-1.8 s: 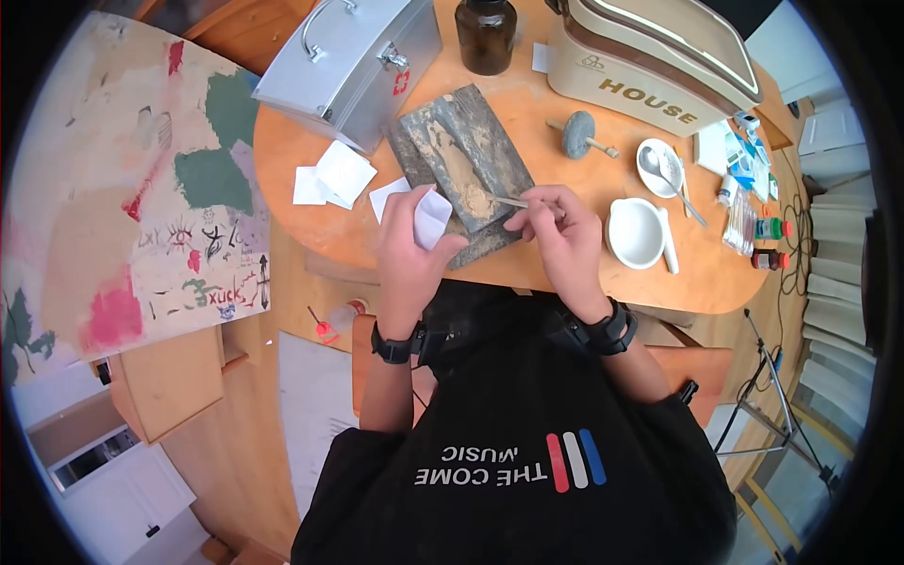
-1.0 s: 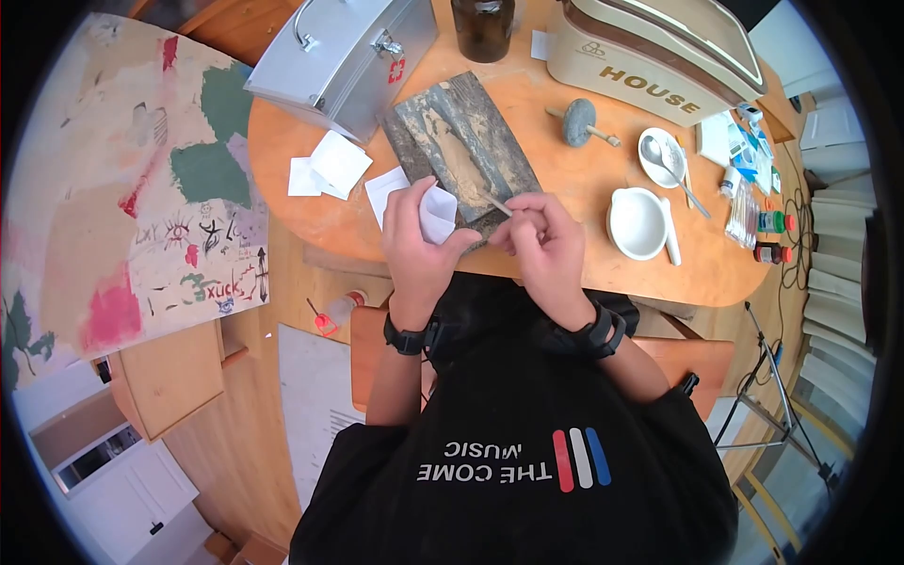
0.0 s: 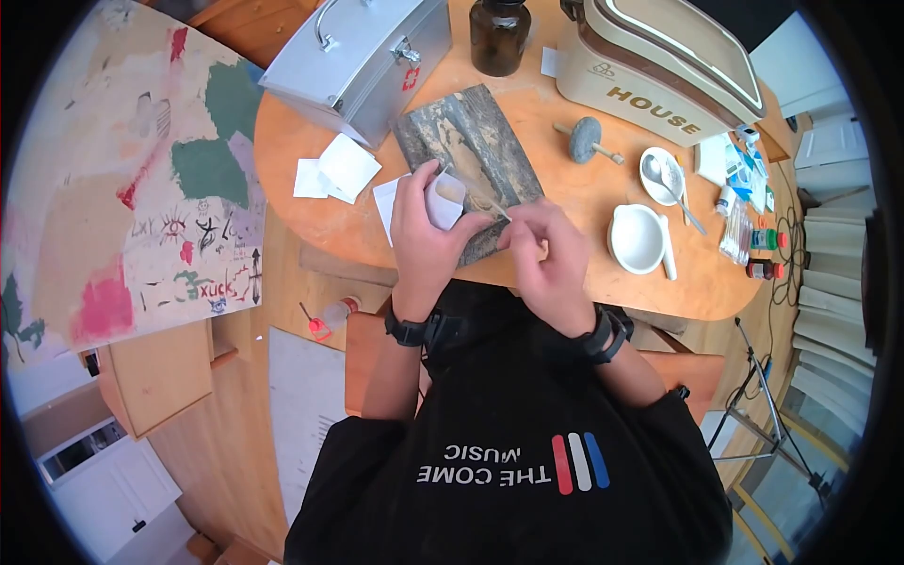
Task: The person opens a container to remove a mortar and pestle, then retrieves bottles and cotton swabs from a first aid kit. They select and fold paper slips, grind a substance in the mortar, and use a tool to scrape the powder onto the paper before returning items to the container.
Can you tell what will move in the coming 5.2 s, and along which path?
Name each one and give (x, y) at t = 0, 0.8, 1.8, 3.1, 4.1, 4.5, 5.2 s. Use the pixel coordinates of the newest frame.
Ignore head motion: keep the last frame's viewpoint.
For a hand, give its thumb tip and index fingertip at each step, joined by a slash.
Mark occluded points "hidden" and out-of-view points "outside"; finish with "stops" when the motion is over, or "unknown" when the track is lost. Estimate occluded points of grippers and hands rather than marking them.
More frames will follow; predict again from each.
folded white paper packet: (445, 201) (441, 200) (377, 220) (488, 357) (559, 379) (533, 360) (373, 271)
thin metal spatula: (496, 208) (494, 207) (520, 216) (535, 328) hidden hidden hidden
left hand: (479, 215)/(434, 165) (481, 212)/(434, 165) (366, 213)/(356, 198) (494, 320)/(491, 332) (570, 405)/(585, 361) (558, 389)/(560, 363) (408, 263)/(396, 245)
right hand: (520, 225)/(522, 212) (513, 227)/(506, 211) (536, 236)/(533, 223) (564, 320)/(556, 320) (617, 354)/(607, 368) (586, 358)/(579, 362) (496, 160)/(506, 162)

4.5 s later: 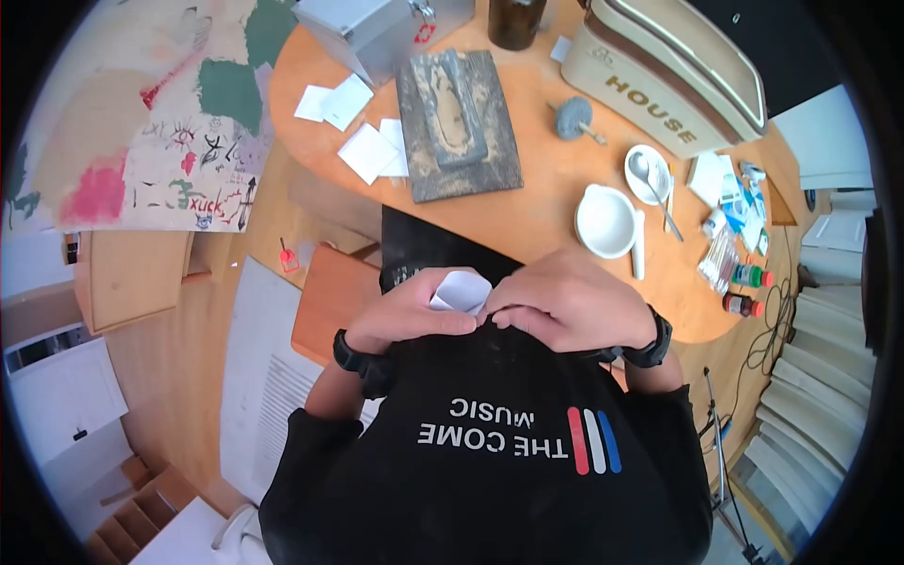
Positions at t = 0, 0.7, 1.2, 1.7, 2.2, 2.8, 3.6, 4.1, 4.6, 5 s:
folded white paper packet: (460, 292) (336, 178) (390, 146) (413, 141) (392, 135) (420, 147) (402, 150) (412, 153) stops
thin metal spatula: hidden hidden (476, 145) (438, 138) (448, 115) (478, 148) (396, 132) (440, 134) (478, 138) (458, 139)
left hand: (478, 328)/(490, 308) (368, 176)/(363, 160) (427, 166)/(399, 130) (451, 166)/(421, 117) (433, 153)/(408, 120) (457, 175)/(420, 122) (441, 161)/(415, 117) (447, 171)/(414, 128) stops
right hand: (512, 297)/(503, 298) (465, 93)/(473, 95) (488, 146)/(492, 152) (452, 158)/(453, 152) (471, 137)/(463, 130) (500, 154)/(486, 148) (422, 133)/(409, 129) (486, 136)/(479, 125) (507, 147)/(495, 145) (465, 161)/(464, 146)

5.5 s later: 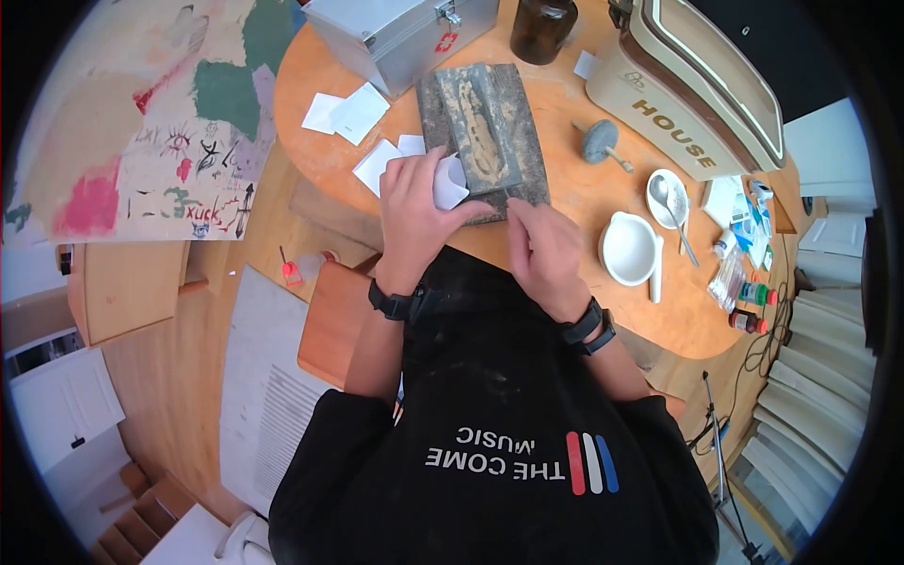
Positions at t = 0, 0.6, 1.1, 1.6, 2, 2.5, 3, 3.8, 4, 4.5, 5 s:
thin metal spatula: (504, 192) (511, 184) (508, 195) (497, 162) (488, 137) (475, 105) (487, 153) (501, 161) (505, 163) (519, 168) (501, 182)
right hand: (505, 224)/(503, 206) (532, 195)/(526, 199) (519, 218)/(521, 205) (499, 235)/(497, 216) (505, 220)/(502, 205) (501, 128)/(495, 116) (511, 164)/(505, 152) (488, 133)/(482, 120) (519, 173)/(517, 160) (553, 169)/(536, 168) (509, 208)/(512, 193)

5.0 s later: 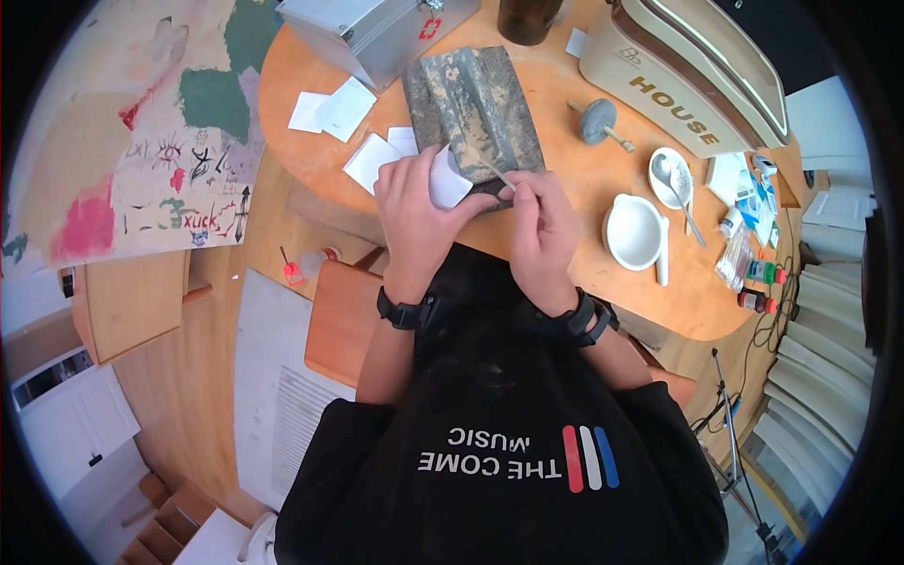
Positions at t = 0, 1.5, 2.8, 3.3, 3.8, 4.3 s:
thin metal spatula: (496, 171) (466, 186) (451, 90) (435, 88) (473, 128) (506, 167)
right hand: (506, 197)/(508, 182) (490, 207)/(483, 189) (487, 116)/(471, 97) (489, 126)/(463, 104) (512, 142)/(489, 127) (528, 177)/(512, 171)

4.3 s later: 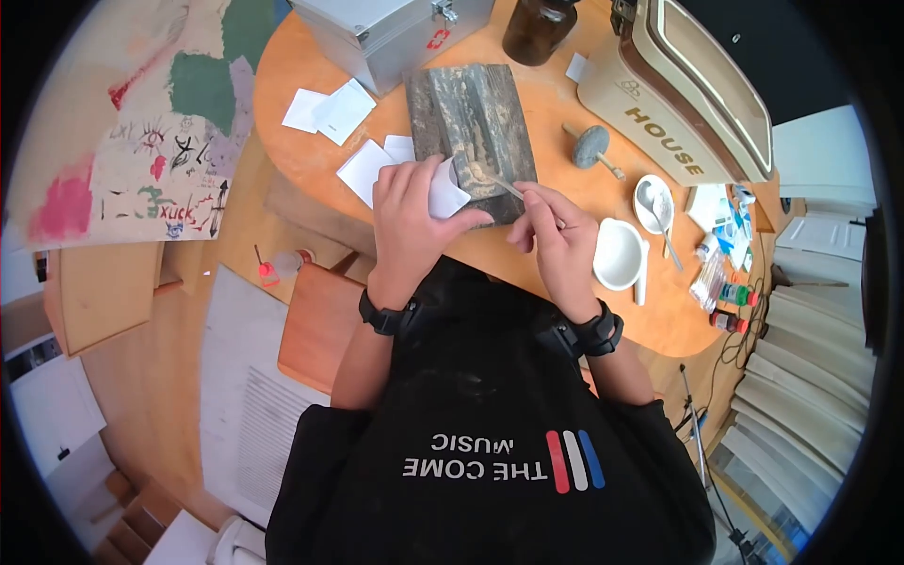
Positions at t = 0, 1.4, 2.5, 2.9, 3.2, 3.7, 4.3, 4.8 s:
thin metal spatula: (506, 186) hidden (484, 205) (482, 201) (481, 198) (497, 176) (486, 205) (487, 204)
right hand: (527, 198)/(511, 190) (496, 249)/(491, 218) (500, 235)/(499, 211) (509, 189)/(503, 173) (515, 208)/(501, 195) (518, 184)/(511, 167) (503, 233)/(500, 215) (481, 257)/(477, 241)

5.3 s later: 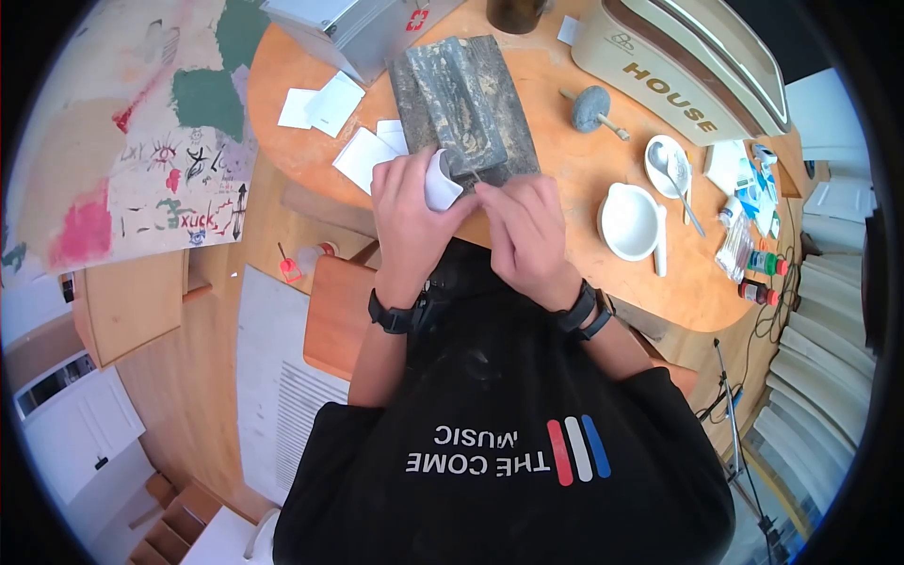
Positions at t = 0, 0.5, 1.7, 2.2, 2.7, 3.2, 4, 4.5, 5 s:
folded white paper packet: (441, 182) (442, 178) (440, 172) (443, 174) (446, 178) (436, 177) (422, 144) (432, 158) (439, 169)
thin metal spatula: (473, 177) (482, 168) (481, 166) (471, 155) (470, 164) (469, 173) (457, 151) (442, 107) (467, 152)
left hand: (475, 194)/(436, 148) (480, 193)/(431, 144) (483, 189)/(431, 139) (486, 193)/(432, 143) (487, 195)/(433, 149) (474, 190)/(430, 143) (467, 168)/(421, 121) (474, 183)/(423, 128) (479, 189)/(429, 131)
right hand: (487, 217)/(479, 193) (515, 192)/(507, 173) (518, 190)/(503, 171) (507, 170)/(493, 150) (508, 222)/(494, 197) (496, 198)/(489, 171) (492, 175)/(481, 152) (490, 153)/(486, 140) (502, 180)/(489, 159)

